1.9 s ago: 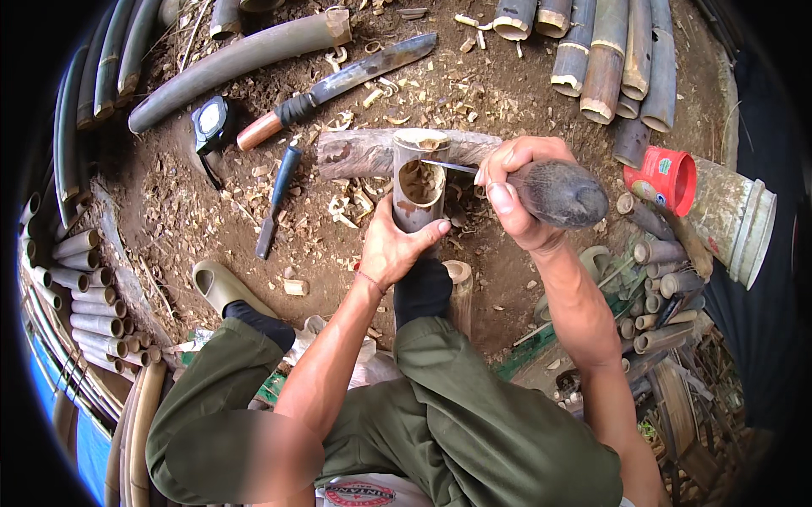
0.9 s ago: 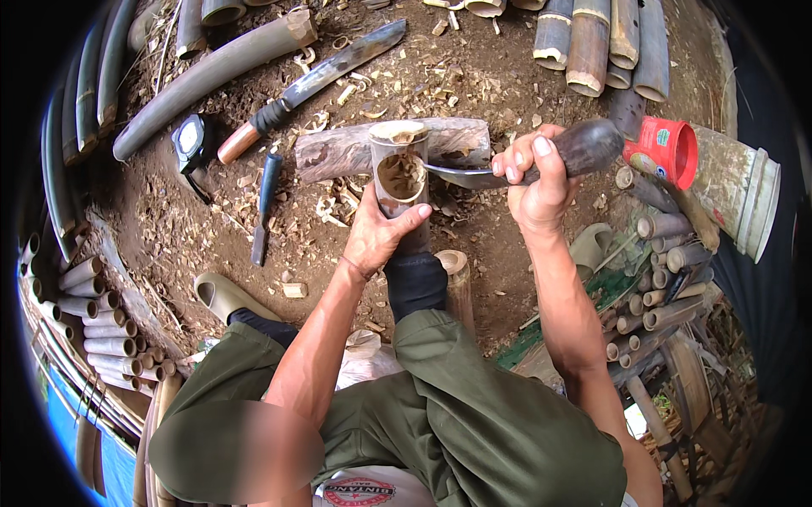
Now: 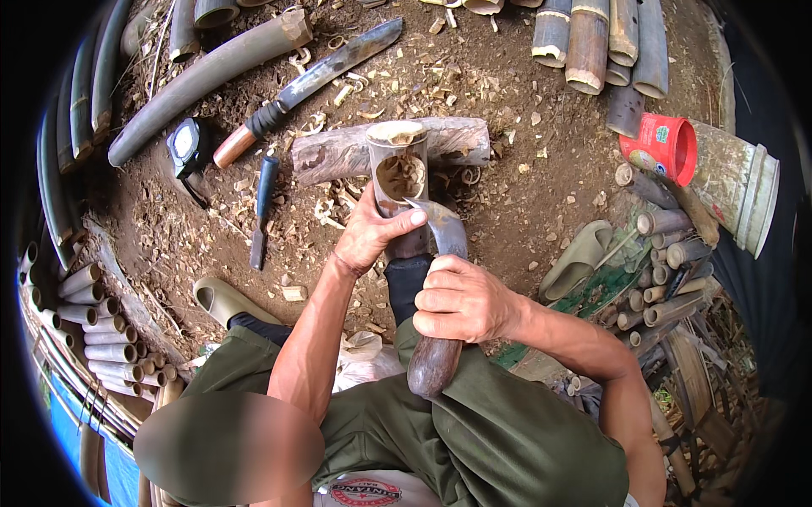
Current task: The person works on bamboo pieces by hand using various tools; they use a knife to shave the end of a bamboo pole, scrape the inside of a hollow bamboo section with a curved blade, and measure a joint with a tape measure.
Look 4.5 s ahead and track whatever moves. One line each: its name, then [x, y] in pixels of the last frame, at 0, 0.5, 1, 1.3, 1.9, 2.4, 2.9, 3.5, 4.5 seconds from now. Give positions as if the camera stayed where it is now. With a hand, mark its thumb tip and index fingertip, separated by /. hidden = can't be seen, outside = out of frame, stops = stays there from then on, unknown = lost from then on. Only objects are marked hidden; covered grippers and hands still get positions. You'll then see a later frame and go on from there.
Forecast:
curved carving knife with dark wooden handle: [444, 289] [461, 252] [432, 283] [429, 278] [416, 256] [452, 142] [521, 134] [540, 206] [535, 213]
long grey bamboo pole with shaved end: [207, 76] [207, 76] [207, 76] [207, 76] [207, 76] [207, 76] [207, 76] [173, 100] hidden
green bamboo mallet stick: [458, 286] [458, 286] [458, 286] [458, 286] [458, 286] [458, 286] [458, 286] [458, 286] [477, 278]
left hand: [426, 215]/[408, 178] [441, 196]/[396, 181] [413, 220]/[395, 177] [414, 212]/[400, 179] [415, 211]/[390, 180] [425, 172]/[403, 182] [310, 189]/[294, 167] [229, 58]/outside unknown
right hand: [430, 331]/[424, 319] [452, 288]/[446, 282] [439, 327]/[429, 316] [436, 321]/[427, 310] [421, 283]/[419, 279] [451, 124]/[463, 120] [495, 133]/[503, 110] [519, 241]/[516, 211] [454, 302]/[479, 276]

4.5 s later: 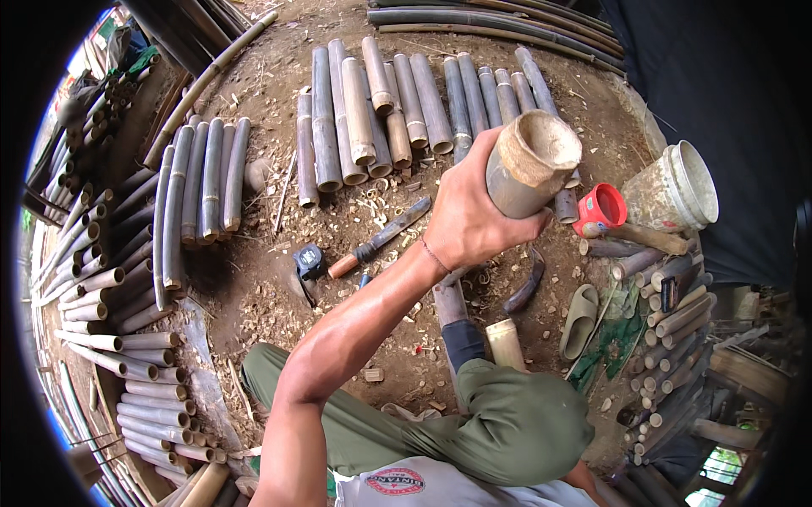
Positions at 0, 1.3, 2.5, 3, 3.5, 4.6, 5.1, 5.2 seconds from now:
curved carving knife with dark wooden handle: [528, 286] [528, 286] [488, 306] [486, 277] [496, 317] [451, 339] [501, 311] [500, 314]
long grey bamboo pole with shaved end: [501, 196] [388, 153] [353, 289] stops
green bamboo mallet stick: [507, 352] [521, 342] [484, 299] stops
left hand: [551, 219]/[516, 128] [474, 152]/[423, 107] [475, 276]/[481, 303] [446, 264]/[462, 261] [468, 285]/[487, 283] [445, 304]/[443, 324] [470, 284]/[490, 284] [469, 287]/[489, 289]
right hand: [496, 378]/[511, 359] [524, 377]/[543, 346] [484, 294]/[483, 284] [467, 270]/[466, 264] [495, 294]/[487, 286] [443, 331]/[446, 307] [493, 295]/[490, 287] [495, 297]/[490, 291]

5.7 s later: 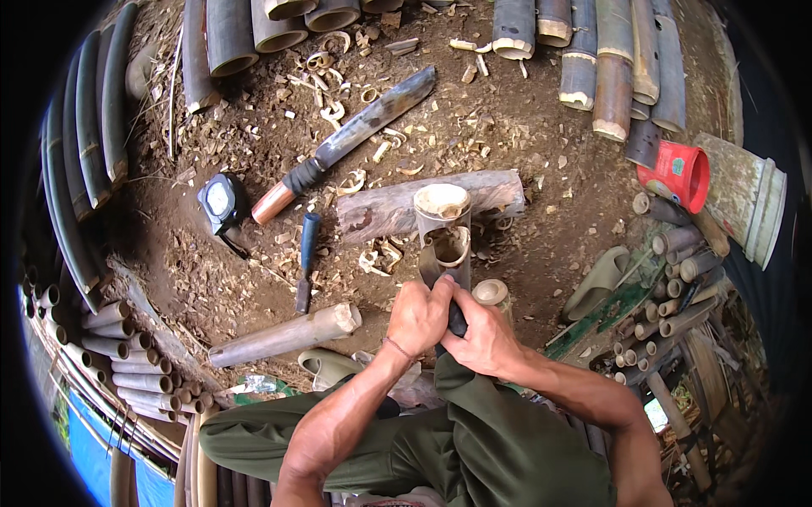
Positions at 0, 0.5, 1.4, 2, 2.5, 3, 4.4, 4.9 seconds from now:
curved carving knife with dark wooden handle: [453, 313] [501, 270] [423, 310] [446, 253] [396, 310] [395, 319] [427, 249] [440, 331]
left hand: [450, 275]/[439, 304] [490, 254]/[504, 272] [411, 357]/[396, 321] [421, 250]/[414, 251] [358, 341]/[366, 308] [358, 348]/[367, 315] [392, 242]/[380, 245] [449, 352]/[437, 332]
right hand: [442, 326]/[448, 285] [508, 286]/[504, 258] [422, 292]/[415, 303] [476, 243]/[455, 239] [428, 298]/[406, 300] [429, 301]/[409, 300] [461, 251]/[435, 242] [448, 294]/[445, 301]

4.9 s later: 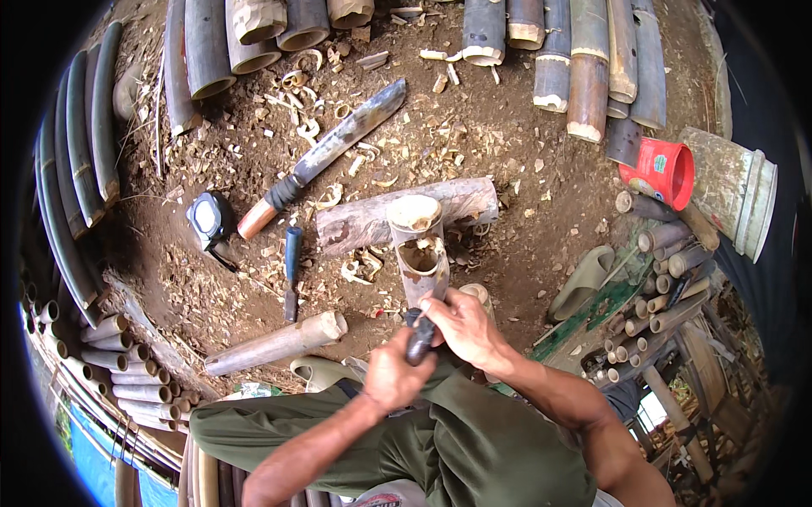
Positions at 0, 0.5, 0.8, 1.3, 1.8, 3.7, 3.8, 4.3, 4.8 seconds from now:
curved carving knife with dark wooden handle: [420, 336] [494, 314] [488, 289] [429, 318] [474, 275] [522, 272] [525, 269] [532, 235] [464, 346]
left hand: [431, 356]/[418, 337] [505, 356]/[494, 293] [462, 276]/[491, 278] [425, 284]/[410, 308] [464, 260]/[478, 277] [449, 269]/[409, 235] [449, 269]/[410, 235] [450, 272]/[423, 231] [443, 279]/[424, 237]
right hand: [426, 301]/[424, 307] [493, 337]/[487, 286] [501, 306]/[492, 283] [418, 326]/[422, 299] [479, 286]/[478, 260] [497, 258]/[513, 233] [502, 256]/[517, 231] [542, 201]/[540, 201] [453, 368]/[449, 357]

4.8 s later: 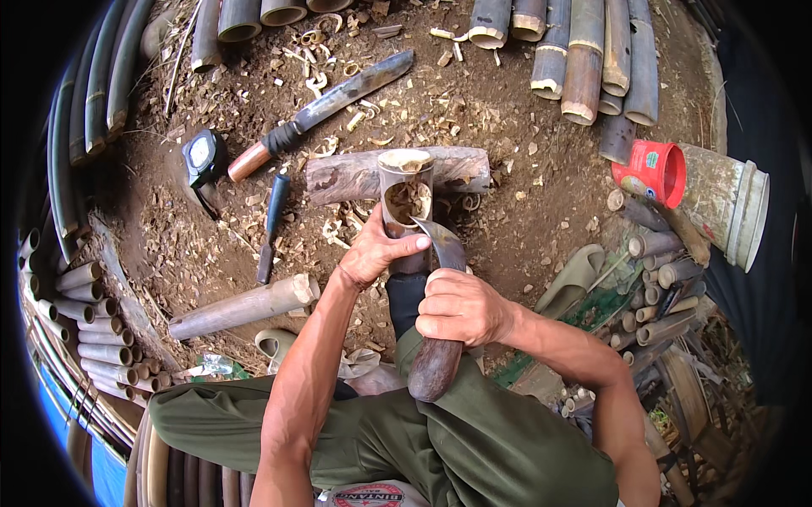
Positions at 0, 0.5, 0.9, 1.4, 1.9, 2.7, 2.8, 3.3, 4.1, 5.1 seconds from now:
curved carving knife with dark wooden handle: [445, 304] [459, 276] [435, 303] [428, 282] [475, 184] [583, 212] [554, 190] [529, 235] stops
long grey bamboo pole with shaved end: [245, 307] [245, 307] [245, 307] [245, 307] [245, 307] [239, 311] [237, 315] [279, 428] hidden hidden
green bamboo mallet stick: [461, 307] [461, 307] [461, 307] [461, 307] [461, 307] [461, 307] [461, 307] [461, 307] [503, 335] hidden
left hand: [428, 241]/[412, 204] [441, 223]/[405, 204] [415, 240]/[409, 202] [415, 221]/[412, 207] [428, 217]/[406, 202] [295, 309]/[285, 274] [287, 317]/[281, 278] [349, 427]/[319, 216] unknown
right hand: [431, 338]/[427, 323] [448, 308]/[445, 299] [431, 338]/[423, 327] [427, 311]/[419, 304] [468, 172]/[476, 154] [548, 193]/[561, 182] [539, 199]/[559, 172] [498, 247]/[526, 223] [473, 368]/[502, 327] unknown

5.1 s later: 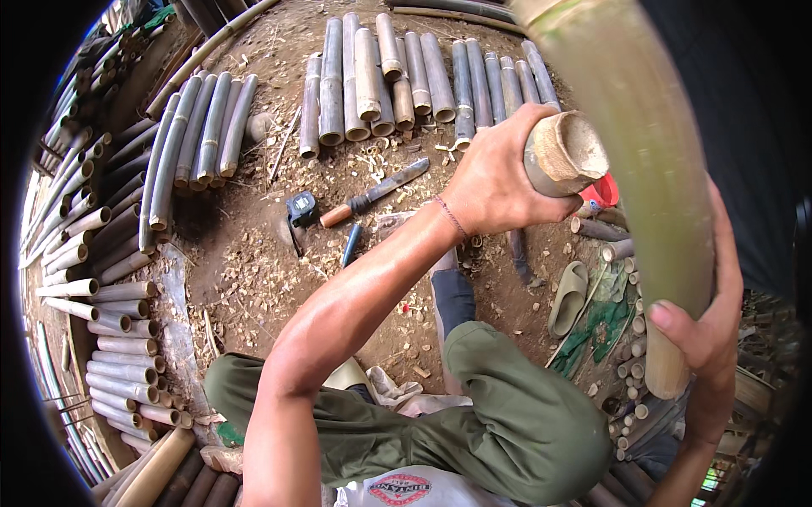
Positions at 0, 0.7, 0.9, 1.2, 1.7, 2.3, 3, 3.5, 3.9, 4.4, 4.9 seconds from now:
curved carving knife with dark wooden handle: [518, 251] [518, 251] [518, 251] [510, 246] [496, 238] [562, 204] [482, 236] [472, 209] [467, 184] [488, 236] [480, 244]
long grey bamboo pole with shaved end: [514, 184] [488, 166] [466, 168] [441, 161] [321, 256] [285, 288] stops
green bamboo mallet stick: [641, 177] [676, 152] [642, 143] [584, 284] [462, 181] stops
left hand: [578, 204]/[561, 117] [590, 202]/[578, 107] [580, 202]/[571, 118] [596, 194]/[589, 117] [530, 17]/outside [418, 256]/[401, 251] [481, 232]/[477, 267] [464, 218]/[478, 229] [439, 213]/[453, 214] [471, 242]/[488, 248] [463, 244]/[477, 253]
right hand: [668, 305]/[696, 176] [678, 298]/[686, 187] [673, 292]/[673, 205] [585, 292]/[608, 248] [497, 264]/[513, 241] [564, 216]/[569, 204] [484, 261]/[479, 246] [482, 222]/[477, 217] [464, 212]/[468, 212] [503, 248]/[494, 242] [491, 260]/[482, 250]

